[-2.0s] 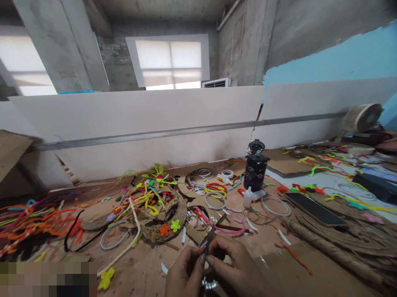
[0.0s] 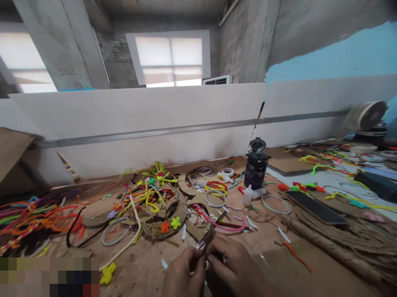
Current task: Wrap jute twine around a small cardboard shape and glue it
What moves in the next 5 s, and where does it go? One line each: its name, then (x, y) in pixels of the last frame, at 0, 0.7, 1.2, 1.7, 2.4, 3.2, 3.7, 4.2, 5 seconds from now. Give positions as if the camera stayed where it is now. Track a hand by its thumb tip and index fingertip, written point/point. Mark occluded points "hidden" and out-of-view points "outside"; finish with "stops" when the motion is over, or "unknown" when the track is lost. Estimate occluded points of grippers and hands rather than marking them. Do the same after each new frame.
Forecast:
left hand: (205, 255)/(207, 262) (202, 255)/(207, 260) (204, 256)/(207, 262) (201, 255)/(208, 260) (206, 255)/(208, 262) (204, 256)/(209, 262) (206, 268)/(212, 259) (204, 268)/(212, 260) (203, 259)/(210, 265)

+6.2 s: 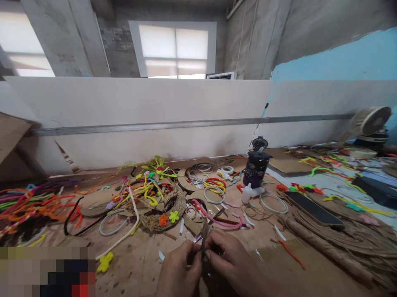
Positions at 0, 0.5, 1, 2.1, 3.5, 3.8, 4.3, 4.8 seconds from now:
right hand: (207, 255)/(209, 258) (209, 254)/(211, 256) (208, 251)/(206, 251) stops

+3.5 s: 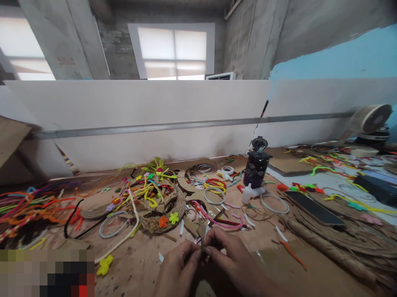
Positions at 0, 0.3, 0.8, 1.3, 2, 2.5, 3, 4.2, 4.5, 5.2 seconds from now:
right hand: (207, 250)/(207, 254) (207, 251)/(207, 255) (206, 252)/(207, 255) (207, 254)/(207, 256) (206, 254)/(205, 257) (207, 256)/(206, 255) (208, 255)/(208, 260) (205, 255)/(205, 261) (207, 258)/(208, 263) (213, 254)/(213, 256)

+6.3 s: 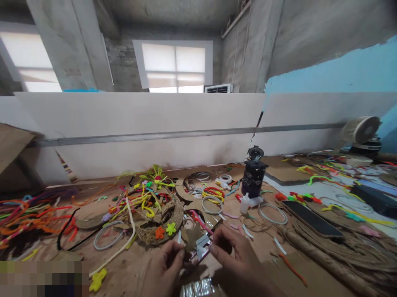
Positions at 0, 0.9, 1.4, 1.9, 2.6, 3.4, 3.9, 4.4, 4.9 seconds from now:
small cardboard star with white tape strips: (196, 239) (191, 234) (191, 232) (197, 239) (193, 251) (188, 254) (183, 260) (184, 250) (187, 244)
left hand: (190, 245)/(187, 255) (182, 238)/(176, 247) (185, 240)/(181, 249) (189, 245)/(190, 247) (185, 251)/(181, 250) (176, 240)/(181, 244) (184, 258)/(192, 263) (180, 246)/(185, 240) (184, 248)/(190, 237)
right hand: (211, 248)/(215, 251) (221, 222)/(221, 228) (210, 236)/(208, 228) (208, 240)/(210, 244) (206, 248)/(204, 248) (199, 243)/(201, 251) (191, 248)/(191, 256) (188, 247)/(189, 254) (186, 240)/(191, 246)

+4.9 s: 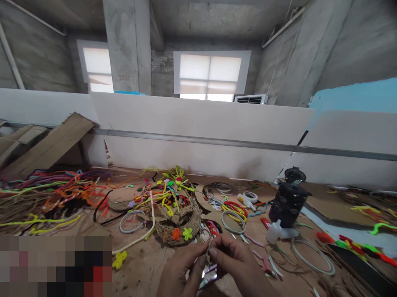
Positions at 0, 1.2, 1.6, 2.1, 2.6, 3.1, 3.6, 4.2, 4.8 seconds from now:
small cardboard star with white tape strips: (208, 252) (207, 264) (204, 264) (207, 256) (206, 253) (206, 258) (204, 265) stops
left hand: (205, 256)/(211, 246) (210, 256)/(211, 255) (205, 249)/(204, 253) (208, 254)/(209, 253) (210, 257)/(208, 254) (210, 257)/(209, 255) (208, 257)/(205, 257) (209, 258)/(205, 261) (209, 260)/(204, 261)
right hand: (208, 248)/(209, 256) (210, 261)/(212, 266) (208, 256)/(211, 259) (210, 251)/(210, 257) (208, 258)/(209, 260) (210, 258)/(210, 263) (209, 258)/(209, 264) (210, 262)/(207, 265) (210, 263)/(208, 267)

